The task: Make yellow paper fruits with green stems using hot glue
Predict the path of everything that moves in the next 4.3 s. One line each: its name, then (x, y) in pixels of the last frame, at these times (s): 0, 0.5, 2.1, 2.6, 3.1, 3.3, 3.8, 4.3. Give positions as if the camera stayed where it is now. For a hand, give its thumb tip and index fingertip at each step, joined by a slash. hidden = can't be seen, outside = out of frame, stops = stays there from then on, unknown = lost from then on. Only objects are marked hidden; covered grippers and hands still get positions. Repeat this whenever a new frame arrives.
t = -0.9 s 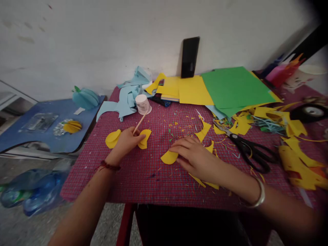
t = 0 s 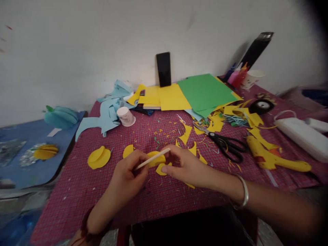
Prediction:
wooden stick: (146, 163) (137, 156) (126, 148) (134, 167) (129, 174) (127, 176) (130, 176) (128, 180)
yellow hot glue gun: (269, 157) (269, 157) (269, 153) (238, 154) (199, 156) (194, 158) (193, 155) (189, 157)
folded yellow paper semicircle: (156, 159) (160, 161) (148, 152) (145, 179) hidden hidden hidden (127, 163)
left hand: (148, 166)/(152, 166) (154, 153)/(155, 156) (143, 151)/(139, 155) (144, 171)/(147, 169) unknown
right hand: (162, 168)/(161, 160) (166, 156)/(164, 156) (282, 165)/(267, 152) unknown

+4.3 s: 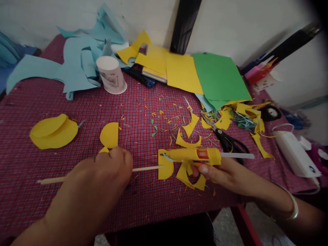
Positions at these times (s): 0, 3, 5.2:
wooden stick: (102, 174) (98, 177) (103, 163)
yellow hot glue gun: (196, 156) (201, 183) (201, 175)
folded yellow paper semicircle: (104, 150) (98, 154) hidden
left hand: (110, 168)/(117, 171) (113, 169)/(112, 177) (119, 157)/(119, 166)
right hand: (197, 169)/(195, 177) (202, 198)/(197, 196) (199, 189)/(202, 188)

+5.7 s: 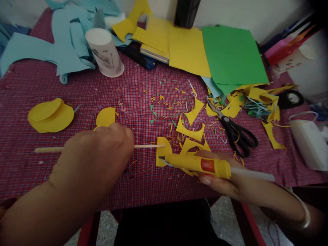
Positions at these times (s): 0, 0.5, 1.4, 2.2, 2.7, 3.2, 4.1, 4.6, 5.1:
wooden stick: (101, 148) (85, 162) hidden hidden (131, 192) (131, 183) (135, 193) (76, 169) hidden
yellow hot glue gun: (201, 165) (197, 156) (204, 157) (269, 153) (274, 160) stops
folded yellow paper semicircle: hidden hidden hidden hidden (171, 182) (184, 183) (171, 212) (167, 154) (165, 153)
left hand: (113, 143)/(117, 151) (90, 155)/(109, 147) unknown
right hand: (198, 180)/(195, 178) (196, 168)/(189, 168) (205, 170)/(193, 166) (284, 167)/(272, 145) (295, 169)/(294, 156) (193, 182)/(203, 182) (186, 202)/(190, 211) (179, 150)/(173, 153) (172, 148)/(167, 153)

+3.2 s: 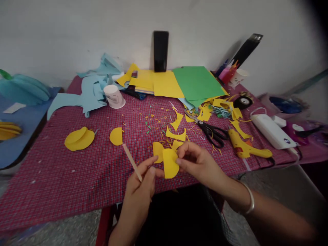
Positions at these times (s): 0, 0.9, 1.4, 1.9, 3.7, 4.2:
wooden stick: (137, 172) (141, 176) (103, 165) hidden hidden hidden
folded yellow paper semicircle: (171, 163) (165, 183) (160, 150) (159, 151) stops
left hand: (155, 168)/(155, 158) (165, 178)/(161, 185) (129, 165)/(129, 161) unknown
right hand: (176, 161)/(182, 161) (174, 176)/(175, 177) (168, 146)/(164, 149) (163, 147)/(160, 150) stops

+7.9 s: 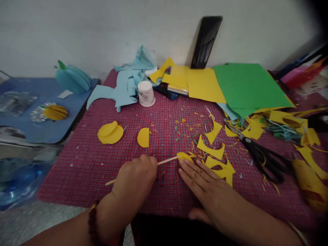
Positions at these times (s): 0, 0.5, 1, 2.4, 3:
wooden stick: (143, 170) (131, 128) (160, 141) (177, 161) (169, 167)
folded yellow paper semicircle: (184, 158) (184, 158) (186, 166) stops
folded yellow paper semicircle: (185, 157) (184, 157) (186, 166) stops
folded yellow paper semicircle: (143, 137) (143, 137) (178, 144) (214, 170) (211, 168)
left hand: (144, 165)/(149, 169) (139, 133)/(133, 140) (174, 150)/(168, 156) (211, 180)/(194, 181) (201, 173)/(188, 172)
right hand: (186, 208)/(178, 172) (186, 198)/(177, 170) (226, 193)/(215, 180) (249, 190)/(230, 160) (221, 179)/(219, 175)

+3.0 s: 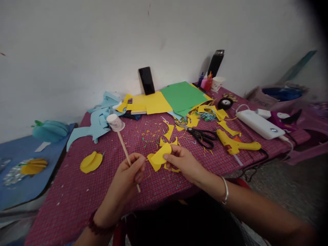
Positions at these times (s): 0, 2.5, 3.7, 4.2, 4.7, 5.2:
wooden stick: (129, 161) (111, 187) (117, 184) (117, 184) (106, 169) (113, 169)
yellow hot glue gun: (234, 144) (175, 148) (171, 147) (173, 149) (173, 152) (175, 154)
folded yellow paper semicircle: (161, 154) (122, 165) (119, 168) (119, 168) (114, 153) (117, 155)
left hand: (147, 157)/(144, 161) (117, 180)/(128, 171) (123, 176)/(126, 175) (122, 177)/(127, 176) (117, 161)/(123, 166) (121, 164)/(125, 169)
right hand: (162, 157)/(164, 156) (172, 153)/(169, 158) (168, 150)/(172, 157) (171, 153)/(172, 158) (171, 156)/(168, 160) (173, 159)/(171, 164)

